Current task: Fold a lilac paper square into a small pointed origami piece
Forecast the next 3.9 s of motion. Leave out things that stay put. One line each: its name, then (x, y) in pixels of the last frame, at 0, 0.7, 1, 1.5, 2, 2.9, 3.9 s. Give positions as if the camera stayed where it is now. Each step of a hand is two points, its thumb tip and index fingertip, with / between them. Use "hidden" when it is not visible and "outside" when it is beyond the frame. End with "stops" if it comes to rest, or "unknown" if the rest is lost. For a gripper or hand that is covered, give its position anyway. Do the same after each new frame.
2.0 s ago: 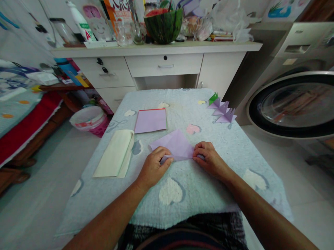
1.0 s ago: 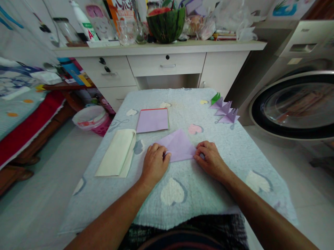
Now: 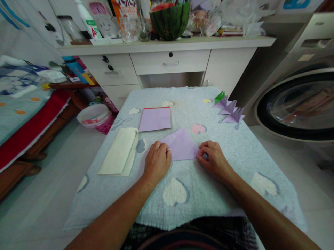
left hand: (169, 151)/(169, 153) (168, 152)/(168, 154) (168, 152)/(167, 153) (170, 152)/(172, 152) (174, 163)/(176, 158) (181, 169)/(181, 156) (186, 178)/(186, 160)

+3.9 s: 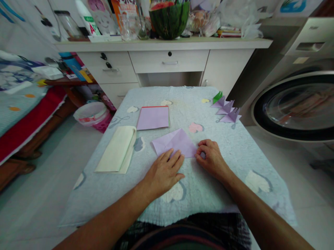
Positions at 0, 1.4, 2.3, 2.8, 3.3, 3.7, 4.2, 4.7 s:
left hand: (183, 176)/(184, 158) (190, 181)/(187, 157) stops

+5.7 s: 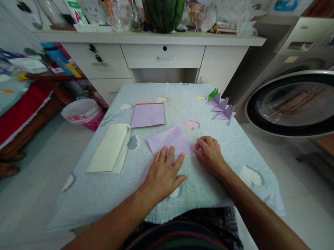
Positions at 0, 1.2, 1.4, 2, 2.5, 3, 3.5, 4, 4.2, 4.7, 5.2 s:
left hand: (186, 177)/(183, 155) (186, 177)/(183, 154) (185, 176)/(183, 154) (185, 176)/(183, 154) (186, 176)/(183, 155) (186, 176)/(183, 153) (174, 178)/(169, 157) (164, 178)/(162, 157) (161, 178)/(159, 158) stops
right hand: (196, 149)/(196, 149) (196, 152)/(195, 152) (196, 152)/(195, 152) (191, 152)/(195, 152) (200, 146)/(199, 148) (193, 155)/(182, 154) (185, 160)/(179, 159) (175, 171)/(170, 160) (169, 176)/(168, 158) (190, 170)/(189, 155) (206, 163)/(203, 153)

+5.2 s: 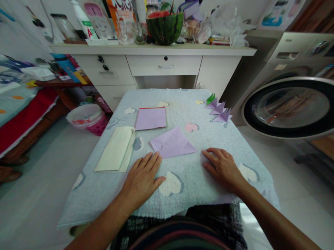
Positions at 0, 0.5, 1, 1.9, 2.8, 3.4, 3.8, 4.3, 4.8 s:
left hand: (162, 176)/(161, 159) (177, 160)/(179, 150) (185, 156)/(184, 152) stops
right hand: (206, 163)/(202, 153) (197, 153)/(194, 150) (196, 153)/(193, 152) (194, 151)/(193, 152) (193, 152)/(193, 152) (191, 152)/(194, 151) (194, 152)/(194, 150) (200, 153)/(194, 149) (193, 152)/(194, 147)

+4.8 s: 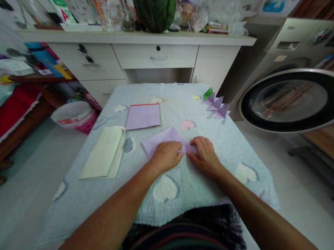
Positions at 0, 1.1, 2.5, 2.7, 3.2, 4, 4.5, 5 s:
left hand: (182, 154)/(179, 153) (183, 154)/(180, 153) (180, 171)/(180, 160) (178, 178)/(176, 159) (165, 181)/(163, 163) (161, 180)/(159, 163) (148, 152)/(150, 140) (150, 141)/(151, 132)
right hand: (189, 151)/(191, 146) (198, 153)/(191, 141) (189, 162)/(180, 157) (184, 166)/(178, 157) (179, 172)/(175, 158) (198, 167)/(195, 153) (197, 150)/(193, 142) (170, 155)/(165, 141)

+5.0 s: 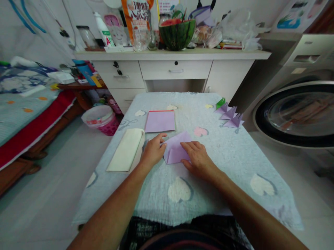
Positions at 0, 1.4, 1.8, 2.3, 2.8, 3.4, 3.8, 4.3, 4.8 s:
lilac origami paper: (177, 147) (182, 140) (181, 142) (180, 146) stops
left hand: (165, 144)/(167, 136) (170, 153)/(176, 145) (175, 155)/(175, 157) (179, 164)/(178, 167) (177, 161)/(176, 161) (174, 157)/(171, 160) (171, 155)/(170, 158) stops
right hand: (184, 159)/(180, 145) (196, 160)/(193, 142) (196, 157)/(193, 153) (198, 159)/(197, 162) (199, 161)/(198, 163) (199, 160)/(199, 160) stops

